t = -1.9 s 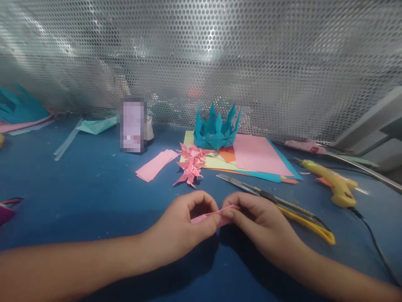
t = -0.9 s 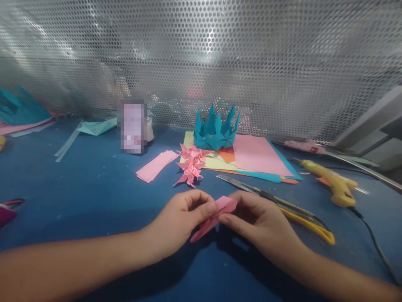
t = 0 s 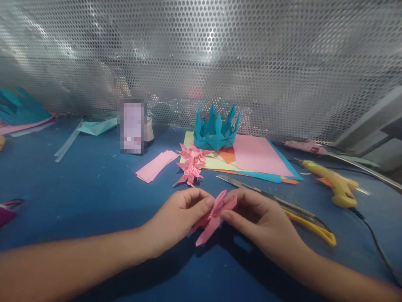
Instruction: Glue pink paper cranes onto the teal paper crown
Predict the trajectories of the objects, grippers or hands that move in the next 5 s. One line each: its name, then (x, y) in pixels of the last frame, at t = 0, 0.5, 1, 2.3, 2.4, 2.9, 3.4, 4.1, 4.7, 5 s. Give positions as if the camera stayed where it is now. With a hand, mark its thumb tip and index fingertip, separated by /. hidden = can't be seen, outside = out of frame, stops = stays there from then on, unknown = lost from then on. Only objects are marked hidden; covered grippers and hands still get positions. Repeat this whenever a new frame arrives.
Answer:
pink origami paper flower: (214, 216) (215, 214) (217, 209) (214, 211) (215, 211) (215, 209) (216, 207) (222, 213) (217, 215) (215, 217)
left hand: (217, 198)/(214, 211) (216, 202)/(213, 205) (224, 220)/(221, 209) (222, 220)/(221, 203) (222, 219)/(222, 204) (220, 213)/(216, 201) (224, 217)/(219, 201) (222, 211)/(211, 205) (216, 216)/(216, 215) (210, 211)/(214, 219)
right hand: (221, 211)/(224, 212) (222, 208)/(228, 208) (223, 207)/(233, 212) (224, 211)/(223, 212) (223, 210)/(222, 211) (222, 215)/(218, 212) (221, 214)/(220, 212) (229, 207)/(228, 210) (227, 214)/(226, 219) (225, 215)/(223, 220)

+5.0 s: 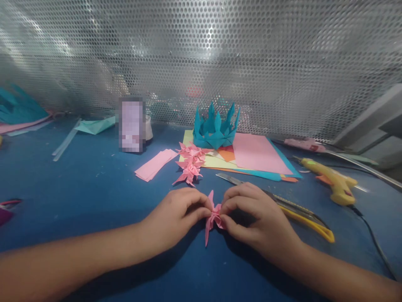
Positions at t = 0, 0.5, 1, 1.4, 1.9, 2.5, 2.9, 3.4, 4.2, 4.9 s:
pink origami paper flower: (214, 216) (214, 220) (214, 220) (215, 218) (216, 219) (217, 213) (217, 208) (214, 214) (214, 209) (213, 209)
left hand: (210, 210)/(213, 218) (213, 215)/(212, 220) (211, 216)/(209, 220) (214, 218)/(210, 220) (208, 210)/(210, 214) (207, 213)/(214, 214) (212, 212)/(216, 216) (215, 216)/(217, 216) (210, 214)/(213, 217) (206, 213)/(210, 215)
right hand: (224, 213)/(223, 219) (223, 215)/(221, 220) (221, 215)/(221, 221) (223, 213)/(222, 218) (220, 217)/(214, 213) (221, 210)/(222, 208) (220, 212)/(218, 212) (216, 218)/(227, 217) (223, 211)/(219, 215) (221, 211)/(216, 213)

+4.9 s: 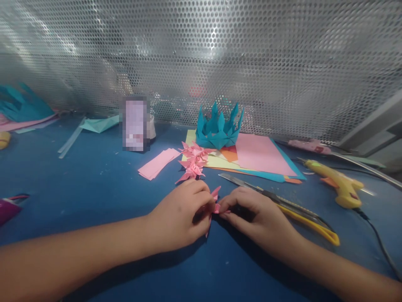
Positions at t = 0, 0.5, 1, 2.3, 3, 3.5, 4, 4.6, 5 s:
pink origami paper flower: (215, 208) (213, 210) (216, 213) (223, 216) (229, 223) (229, 226) (223, 222) (220, 226) (220, 228)
left hand: (208, 212)/(213, 214) (211, 210)/(210, 214) (212, 210)/(212, 214) (219, 216)/(219, 220) (222, 224)/(225, 225) (219, 224)/(225, 226) (219, 216)/(223, 219) (221, 217)/(223, 223) (221, 217)/(223, 227)
right hand: (224, 211)/(219, 213) (221, 213)/(216, 215) (225, 203)/(227, 215) (226, 210)/(230, 221) (229, 214)/(236, 223) (230, 215)/(240, 226) (223, 213)/(227, 216) stops

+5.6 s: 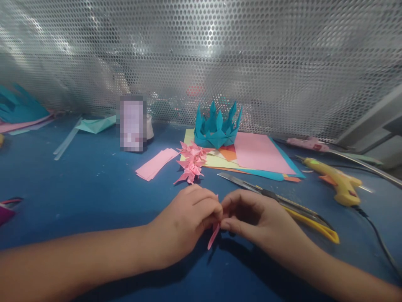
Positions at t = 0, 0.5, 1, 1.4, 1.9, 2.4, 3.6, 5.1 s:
pink origami paper flower: (217, 226) (215, 225) (212, 225) (213, 224) (215, 224) (215, 218) (214, 218) (215, 230)
left hand: (219, 216)/(220, 224) (210, 215)/(211, 218) (208, 216)/(207, 218) (207, 215)/(209, 216) (207, 218)/(211, 219) (211, 211)/(209, 211) (213, 209)/(224, 209) (215, 218)/(224, 230)
right hand: (218, 221)/(221, 213) (220, 221)/(229, 225) (220, 226)/(223, 235) (219, 219)/(219, 230) (217, 217)/(216, 226) (220, 212)/(221, 217) (223, 209)/(222, 209) (227, 212)/(229, 216)

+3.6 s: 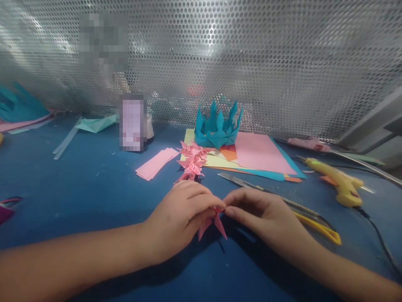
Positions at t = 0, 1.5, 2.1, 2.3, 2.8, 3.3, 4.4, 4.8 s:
pink origami paper flower: (214, 218) (216, 230) (211, 225) (212, 225) (214, 231) (215, 231) (215, 233) (211, 223)
left hand: (214, 210)/(224, 210) (216, 219)/(224, 231) (212, 210)/(217, 216) (216, 212)/(219, 214) (215, 215)/(226, 225) (212, 216)/(225, 228) (215, 219)/(222, 227) (216, 212)/(215, 209)
right hand: (223, 209)/(222, 209) (228, 213)/(230, 216) (230, 212)/(224, 218) (232, 211)/(223, 213) (233, 212)/(228, 221) (226, 215)/(224, 222) (227, 219)/(231, 228) (229, 211)/(219, 214)

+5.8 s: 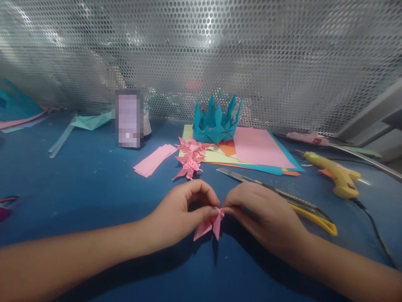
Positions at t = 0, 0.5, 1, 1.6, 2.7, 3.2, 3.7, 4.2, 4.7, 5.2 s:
pink origami paper flower: (213, 221) (217, 229) (216, 223) (209, 215) (210, 215) (210, 210) (212, 214) stops
left hand: (219, 211)/(214, 206) (218, 218)/(221, 225) (215, 211)/(218, 215) (219, 204)/(212, 198) (207, 204)/(217, 209) (216, 218)/(222, 207) (215, 219)/(222, 216) (217, 218)/(225, 212) (213, 218)/(217, 218) (213, 219)/(216, 219)
right hand: (227, 205)/(227, 213) (225, 210)/(228, 224) (224, 206)/(226, 220) (229, 204)/(223, 207) (226, 225)/(213, 223) (225, 212)/(222, 218) (220, 214)/(221, 210) (220, 211)/(221, 215) (219, 212)/(225, 220) (220, 215)/(223, 218)

